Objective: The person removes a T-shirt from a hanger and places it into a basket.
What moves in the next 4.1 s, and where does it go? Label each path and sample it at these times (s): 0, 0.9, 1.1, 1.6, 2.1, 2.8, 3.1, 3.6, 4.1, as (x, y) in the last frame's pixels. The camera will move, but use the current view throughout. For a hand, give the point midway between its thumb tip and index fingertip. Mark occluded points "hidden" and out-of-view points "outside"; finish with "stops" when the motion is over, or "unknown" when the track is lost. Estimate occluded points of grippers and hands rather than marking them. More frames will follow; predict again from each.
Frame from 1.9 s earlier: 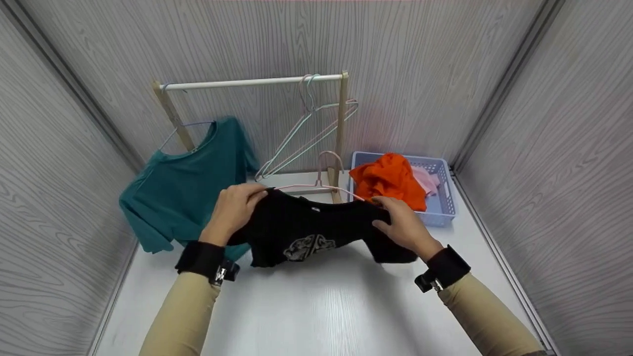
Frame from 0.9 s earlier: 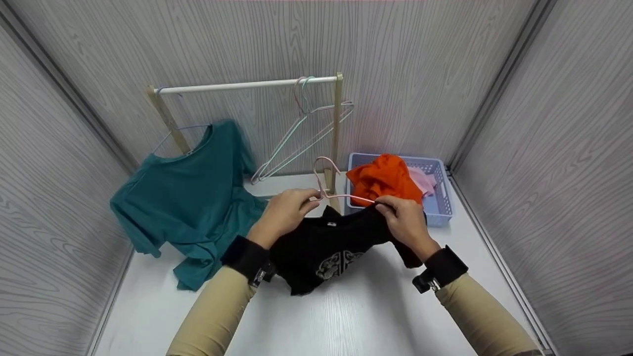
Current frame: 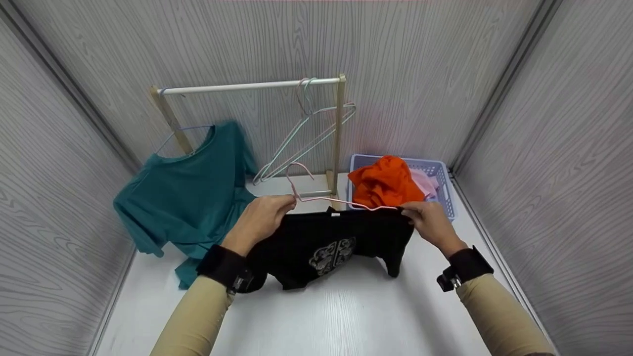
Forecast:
black T-shirt: (328, 242) (322, 250) (320, 255) (314, 258) (316, 265) (325, 263) stops
pink hanger: (309, 200) (323, 195) (330, 191) (327, 182) (293, 171) (297, 136) (305, 123) (316, 113) (314, 112)
left hand: (291, 202) (309, 194) (317, 190) (314, 177) (280, 166) (285, 132) (294, 115) (304, 104) (303, 101)
right hand: (397, 205) (359, 214) (343, 222) (323, 247) (355, 252) (388, 259) (394, 261) (398, 265) (398, 266)

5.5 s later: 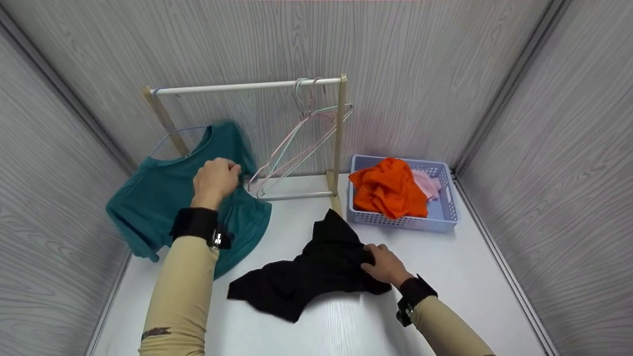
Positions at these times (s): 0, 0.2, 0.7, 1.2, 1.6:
black T-shirt: (318, 269) (313, 271) (306, 277) (320, 287) (338, 275)
left hand: (234, 169) (220, 201) (250, 248) (254, 247) (257, 245)
right hand: (357, 253) (334, 246) (303, 269) (331, 270) (348, 248)

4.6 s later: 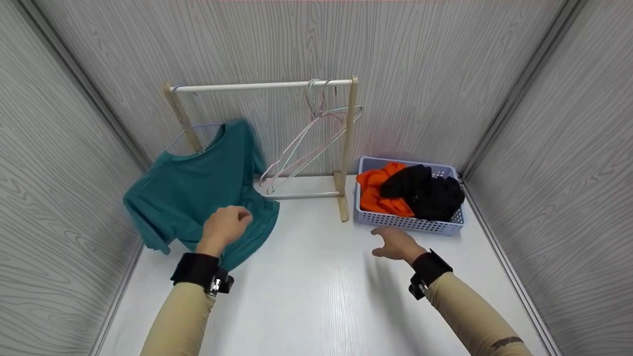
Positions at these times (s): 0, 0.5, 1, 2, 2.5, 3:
teal T-shirt: (201, 193) (201, 193) (215, 197) (222, 193) (220, 212) hidden
blue hanger: (191, 128) (191, 128) (193, 128) (204, 114) (206, 154) hidden
left hand: (246, 211) (174, 169) (160, 168) (171, 150) (160, 179) unknown
right hand: (369, 238) (367, 244) (369, 251) (364, 258) (362, 261) unknown

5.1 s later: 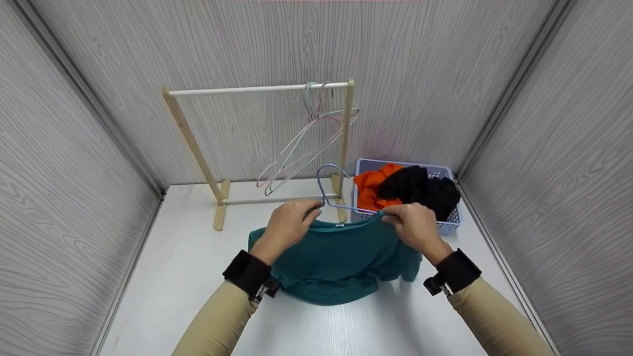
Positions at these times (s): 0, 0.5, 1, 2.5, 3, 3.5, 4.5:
teal T-shirt: (336, 258) (331, 259) (332, 258) (329, 282) (309, 292) (309, 289) (320, 280)
blue hanger: (329, 206) (315, 212) (305, 211) (336, 185) (317, 192) (301, 175) (315, 119)
left hand: (316, 204) (304, 213) (295, 213) (335, 188) (311, 191) (293, 170) (301, 120)
right hand: (378, 211) (390, 215) (395, 219) (306, 266) (324, 269) (356, 264) (389, 270)

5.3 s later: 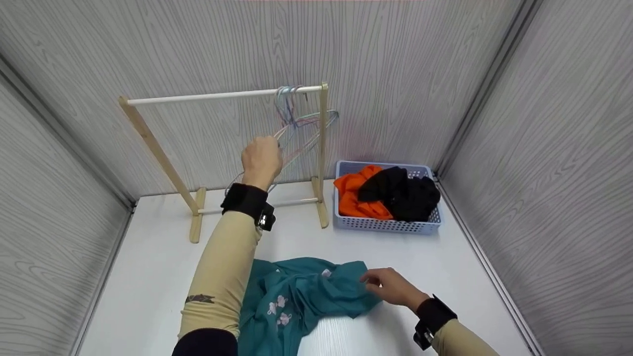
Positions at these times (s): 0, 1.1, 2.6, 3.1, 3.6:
teal T-shirt: (297, 295) (290, 300) (320, 296) (357, 219) hidden
blue hanger: (290, 133) (295, 146) stops
left hand: (272, 149) (261, 247) (248, 260) (245, 261) unknown
right hand: (359, 279) (279, 305) (333, 268) (366, 194) unknown

